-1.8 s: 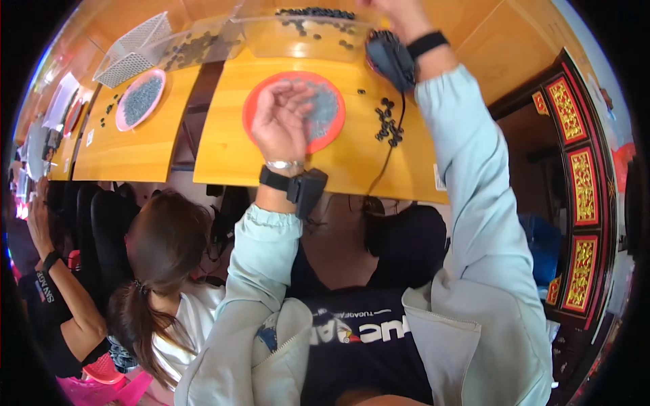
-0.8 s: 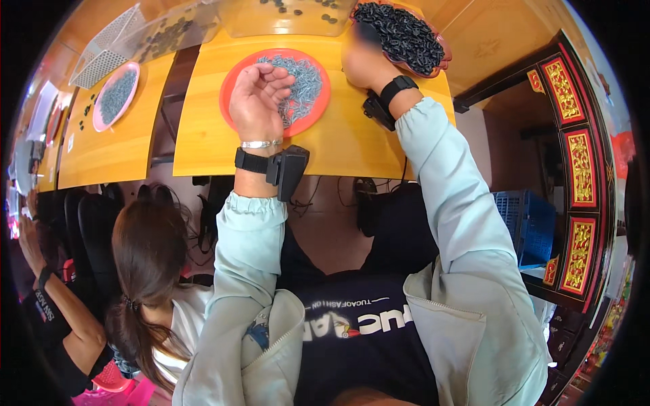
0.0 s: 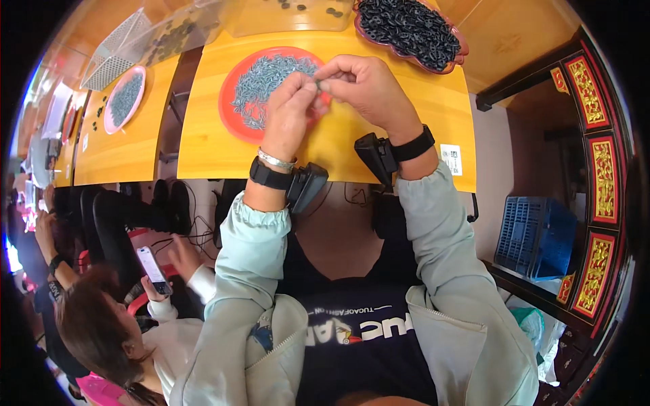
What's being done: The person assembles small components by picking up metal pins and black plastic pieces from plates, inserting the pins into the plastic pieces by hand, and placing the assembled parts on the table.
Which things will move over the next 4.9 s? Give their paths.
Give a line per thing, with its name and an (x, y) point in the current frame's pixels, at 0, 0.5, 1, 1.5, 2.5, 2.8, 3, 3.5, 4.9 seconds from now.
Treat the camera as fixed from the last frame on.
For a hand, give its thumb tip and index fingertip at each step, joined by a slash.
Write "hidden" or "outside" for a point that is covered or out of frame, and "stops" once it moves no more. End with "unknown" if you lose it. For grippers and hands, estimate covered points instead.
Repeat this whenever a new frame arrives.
black oval plastic piece: (317, 82) (312, 83) (312, 83) (310, 83) (222, 79) (232, 78) (233, 77) (236, 79) (191, 79)
left hand: (312, 86)/(318, 94) (302, 84)/(308, 88) (306, 87)/(311, 92) (304, 88)/(309, 94) (219, 79)/(230, 81) (225, 78)/(236, 81) (226, 78)/(237, 81) (230, 79)/(241, 83) (182, 83)/(194, 81)
right hand: (325, 85)/(317, 81) (322, 77)/(313, 78) (315, 81)/(313, 85) (314, 82)/(312, 85) (291, 95)/(287, 90) (297, 106)/(300, 103) (297, 104)/(301, 101) (294, 109)/(297, 103) (296, 85)/(303, 82)

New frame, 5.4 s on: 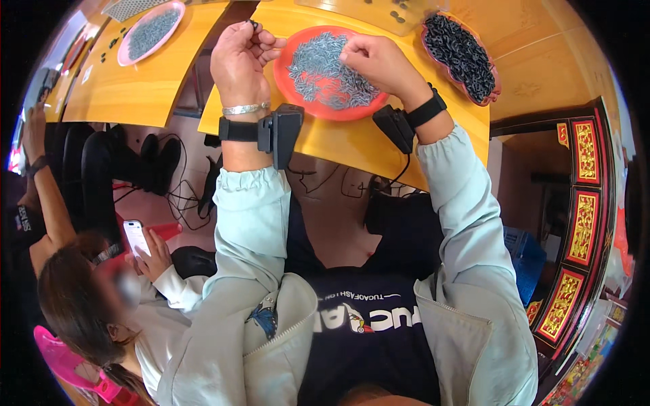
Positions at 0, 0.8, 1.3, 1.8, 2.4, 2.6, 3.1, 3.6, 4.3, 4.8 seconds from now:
black oval plastic piece: (253, 25) (365, 61) (367, 66) (363, 67) (363, 67) (364, 68) (363, 68) (356, 70) (338, 55) (344, 61)
small metal pin: hidden (384, 68) (377, 68) (373, 71) (372, 71) (374, 71) (368, 71) (360, 72) hidden hidden
left hand: (242, 27)/(255, 28) (362, 64)/(368, 68) (362, 70)/(366, 76) (359, 71)/(362, 76) (359, 72)/(361, 76) (360, 73)/(362, 78) (362, 72)/(364, 78) (354, 73)/(359, 78) (336, 56)/(341, 64) (340, 62)/(345, 69)
right hand: (346, 58)/(350, 61) (390, 75)/(388, 68) (386, 74)/(382, 69) (381, 75)/(379, 71) (379, 75)/(375, 72) (383, 75)/(378, 75) (376, 76)/(372, 75) (368, 77)/(366, 75) (426, 93)/(426, 88) (419, 96)/(416, 88)

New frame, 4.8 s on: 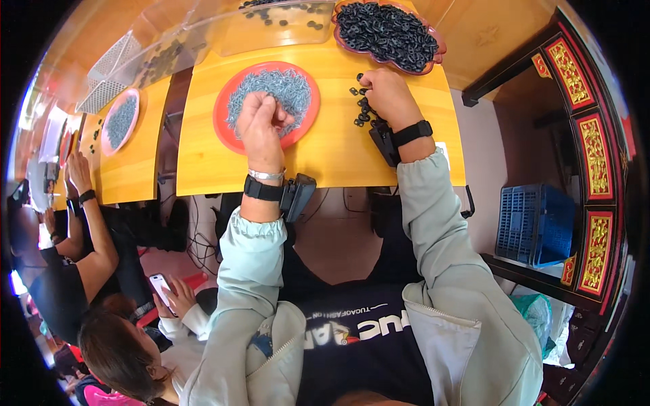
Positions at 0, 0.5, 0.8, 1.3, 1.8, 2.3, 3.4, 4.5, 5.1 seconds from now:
black oval plastic piece: (270, 95) (272, 96) (270, 96) (275, 95) (280, 94) (279, 96) (279, 97) (288, 95) (278, 95)
black oval plastic piece: hidden hidden (341, 74) (318, 82) (294, 89) (292, 89) (288, 92) (293, 93) (278, 96)
left hand: (268, 98)/(274, 103) (269, 98)/(277, 102) (269, 99)/(275, 103) (271, 97)/(279, 100) (279, 99)/(284, 103) (279, 101)/(284, 105) (280, 101)/(284, 107) (279, 98)/(295, 69) (268, 100)/(283, 71)
right hand: (371, 92)/(365, 85) (366, 89)/(361, 85) (348, 78)/(344, 71) (328, 83)/(314, 75) (308, 87)/(303, 82) (306, 88)/(303, 83) (302, 90)/(299, 84) (306, 92)/(296, 85) (292, 99)/(286, 91)

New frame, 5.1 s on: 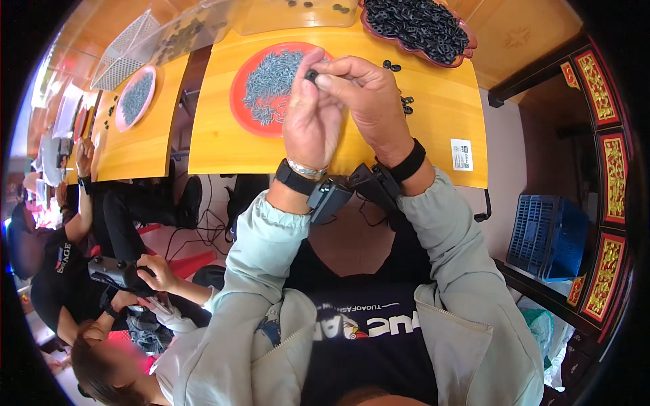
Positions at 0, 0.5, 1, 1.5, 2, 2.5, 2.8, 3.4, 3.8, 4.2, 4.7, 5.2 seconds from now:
black oval plastic piece: hidden hidden hidden hidden (394, 81) (374, 79) (361, 78) (329, 77) (317, 79) (313, 80) (313, 82) (306, 83)
left hand: (299, 79)/(316, 51) (293, 79)/(311, 52) (296, 80)/(312, 52) (286, 80)/(299, 62) (250, 74)/(265, 64) (268, 73)/(284, 67) (275, 70)/(294, 67) (317, 82)/(327, 83) (315, 86)/(318, 89) (310, 86)/(314, 87) (310, 88)/(314, 89) (305, 88)/(310, 89)
right hand: (325, 81)/(318, 72) (327, 87)/(312, 71) (326, 82)/(312, 69) (323, 83)/(322, 83) (399, 32)/(402, 32) (396, 77)/(404, 78) (395, 75)/(400, 74) (337, 78)/(329, 70) (331, 80)/(318, 74) (327, 82)/(317, 78) (323, 84)/(315, 80) (321, 87)/(312, 84)

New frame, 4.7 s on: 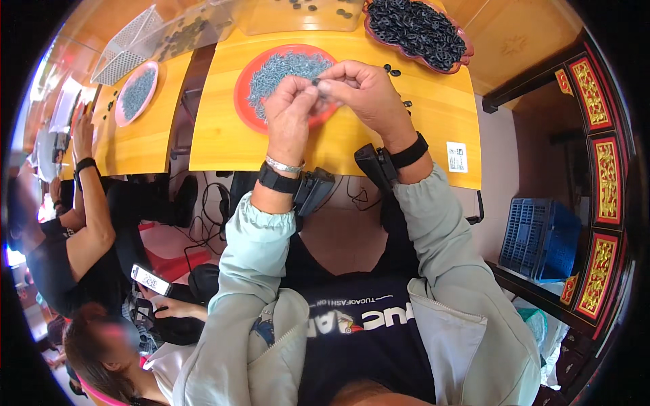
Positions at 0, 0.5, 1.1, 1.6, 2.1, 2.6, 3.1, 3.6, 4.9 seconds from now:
black oval plastic piece: (316, 82) (309, 83) (309, 84) (314, 83) (311, 82) (307, 82) (304, 81) (302, 83) (206, 84)
left hand: (311, 89)/(315, 90) (306, 89)/(311, 90) (303, 87)/(308, 91) (307, 89)/(311, 88) (298, 86)/(301, 87) (298, 88)/(299, 86) (302, 92)/(299, 89) (299, 88)/(302, 88) (204, 84)/(212, 83)
right hand: (324, 85)/(317, 81) (323, 88)/(313, 85) (321, 91)/(314, 86) (324, 87)/(320, 86) (314, 92)/(314, 89) (313, 84)/(308, 86) (315, 85)/(309, 86) (314, 89)/(312, 90) (309, 93)/(308, 90)

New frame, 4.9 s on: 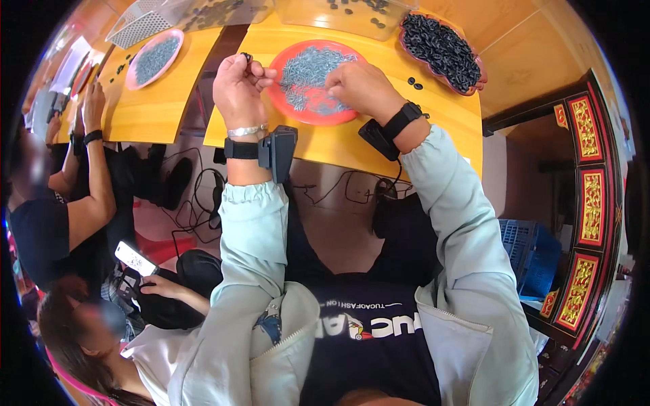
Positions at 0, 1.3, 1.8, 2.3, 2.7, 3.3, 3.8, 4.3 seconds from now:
right hand: (335, 89)/(334, 86) (322, 83)/(326, 82) (337, 74)/(339, 72) (317, 87)/(314, 87) (327, 85)/(326, 84) (329, 84)/(330, 81) (328, 82)/(328, 81) (327, 77)/(327, 79)

